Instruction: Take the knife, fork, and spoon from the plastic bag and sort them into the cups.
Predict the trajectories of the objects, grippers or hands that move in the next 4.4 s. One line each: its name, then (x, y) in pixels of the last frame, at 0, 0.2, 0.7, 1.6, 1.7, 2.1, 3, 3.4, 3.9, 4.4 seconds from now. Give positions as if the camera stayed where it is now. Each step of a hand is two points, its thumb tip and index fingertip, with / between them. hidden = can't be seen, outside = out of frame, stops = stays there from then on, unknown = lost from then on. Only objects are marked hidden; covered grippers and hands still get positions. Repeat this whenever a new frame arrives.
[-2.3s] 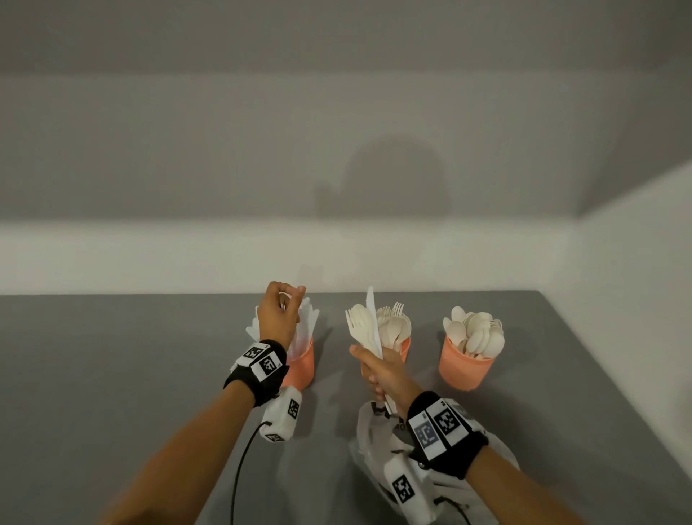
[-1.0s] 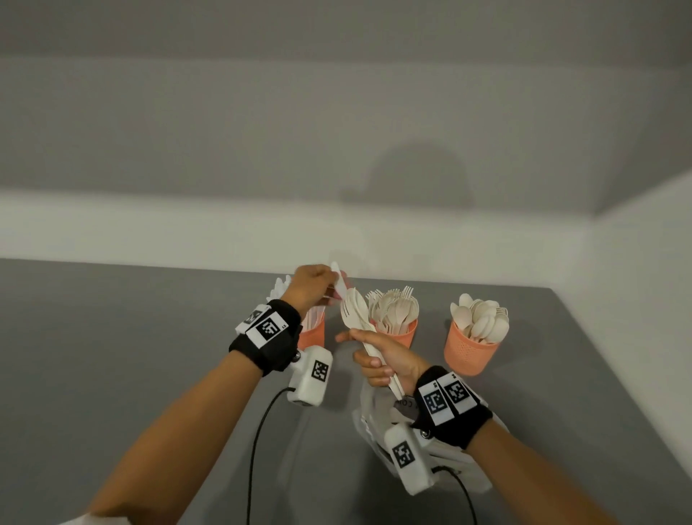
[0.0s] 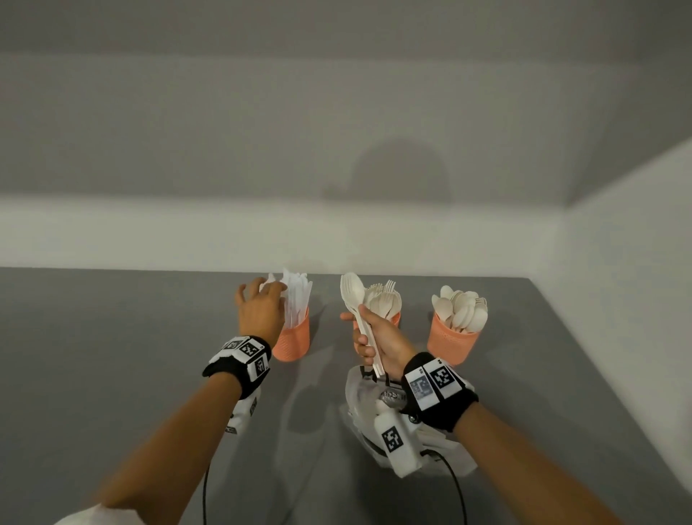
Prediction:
white plastic fork: hidden hidden (345, 315) (363, 298) (366, 297) (367, 293) hidden hidden hidden hidden
white plastic spoon: (361, 316) (356, 315) (360, 309) (466, 282) (482, 278) (479, 283) hidden hidden hidden hidden
left hand: (277, 305)/(279, 295) (297, 283)/(293, 275) (337, 287)/(341, 299) (343, 266)/(353, 261) (349, 265)/(358, 260) (353, 263)/(359, 259) (385, 294)/(377, 293) (401, 312)/(370, 285) (398, 317)/(396, 318) (385, 367)/(372, 370)
right hand: (360, 303)/(341, 316) (355, 303)/(337, 316) (360, 302)/(340, 312) (461, 292)/(455, 283) (479, 285)/(474, 277) (477, 289)/(469, 287) (440, 300)/(447, 277) (432, 307)/(443, 283) (411, 332)/(413, 337) (405, 445)/(392, 401)

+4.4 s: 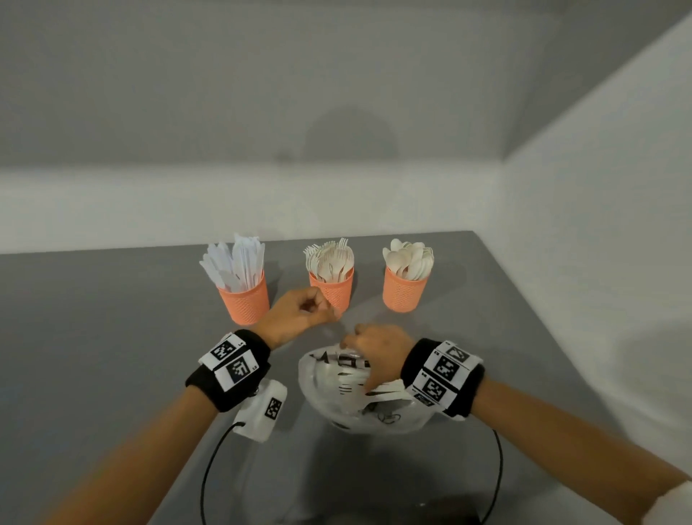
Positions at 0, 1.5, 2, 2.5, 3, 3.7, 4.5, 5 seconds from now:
clear printed plastic bag: (362, 392) (379, 371) (365, 354) (363, 349) (363, 350) (359, 358) stops
bunch of white plastic forks: (365, 390) (355, 377) (354, 357) (353, 345) (381, 288) (340, 254) (340, 288) (336, 284)
white plastic spoon: hidden hidden hidden hidden (391, 291) (359, 253) (344, 273) (344, 275)
left hand: (337, 313)/(324, 316) (335, 379)/(345, 360) (314, 343)/(322, 331) (311, 324)/(324, 306) (318, 329)/(327, 314) (317, 273)/(353, 297) (348, 249)/(355, 266) (312, 238)/(311, 246)
right hand: (360, 381)/(348, 345) (355, 379)/(355, 366) (358, 361)/(356, 346) (364, 357)/(358, 333) (356, 292)/(362, 293) (320, 255)/(328, 261) (316, 293)/(319, 304) (325, 275)/(310, 288)

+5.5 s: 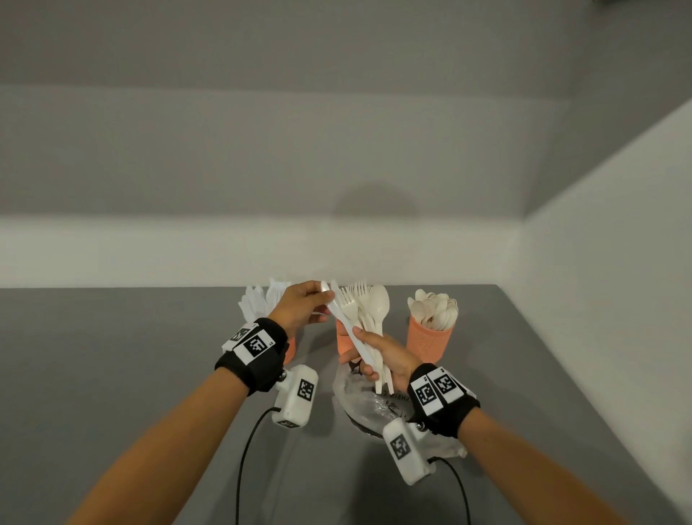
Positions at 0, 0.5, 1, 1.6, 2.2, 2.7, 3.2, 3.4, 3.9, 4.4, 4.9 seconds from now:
bunch of white plastic forks: (365, 327) (358, 320) (365, 318) (364, 319) (360, 327) (374, 326) (357, 326) (359, 323) (340, 318) (352, 298) (359, 322)
white plastic knife: (346, 319) (328, 315) (267, 280) hidden hidden hidden hidden hidden hidden hidden hidden
white plastic spoon: (378, 323) (371, 316) (377, 311) (376, 312) (375, 322) (402, 334) (411, 336) (402, 335) (403, 345) (380, 324) (389, 328)
left hand: (333, 291)/(336, 291) (310, 281)/(313, 281) (261, 254)/(263, 240) (266, 291)/(261, 298) (341, 308)/(349, 313) (366, 305)/(368, 317) (350, 305)/(361, 314) (382, 303)/(381, 320) (346, 293)/(352, 297) (376, 298)/(372, 305) (388, 304)/(387, 320)
right hand: (353, 326)/(341, 331) (341, 320)/(331, 323) (354, 313)/(339, 319) (358, 314)/(342, 312) (351, 317)/(338, 334) (382, 324)/(361, 329) (389, 332)/(374, 334) (389, 331)/(374, 340) (386, 330)/(365, 359) (374, 319)/(371, 330) (387, 308)/(373, 333)

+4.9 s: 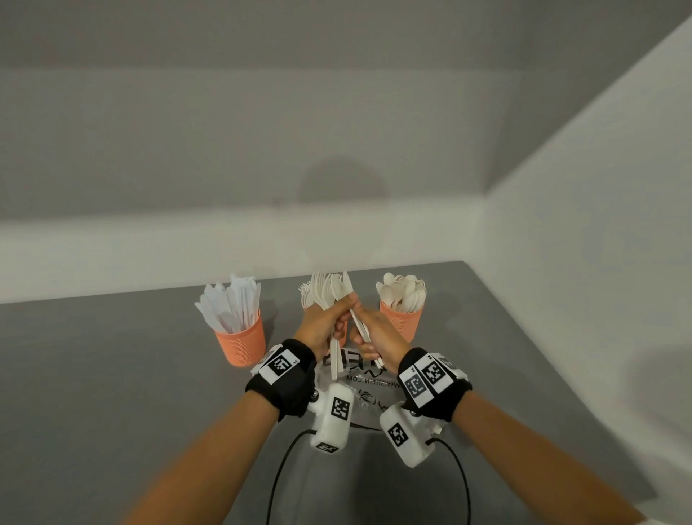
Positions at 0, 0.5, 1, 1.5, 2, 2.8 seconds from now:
bunch of white plastic forks: (327, 314) (308, 313) (293, 253) (332, 281) hidden hidden
white plastic spoon: (358, 317) (399, 293) (425, 247) (414, 280) hidden hidden
left hand: (356, 293)/(355, 309) (312, 293)/(318, 299) (301, 236)/(302, 242) (342, 279)/(336, 272) (338, 304)/(342, 292) (360, 286)/(329, 269)
right hand: (354, 297)/(342, 324) (400, 299)/(393, 300) (419, 247)/(414, 251) (401, 278)/(407, 289) (392, 277)/(390, 257) (384, 297)/(386, 275)

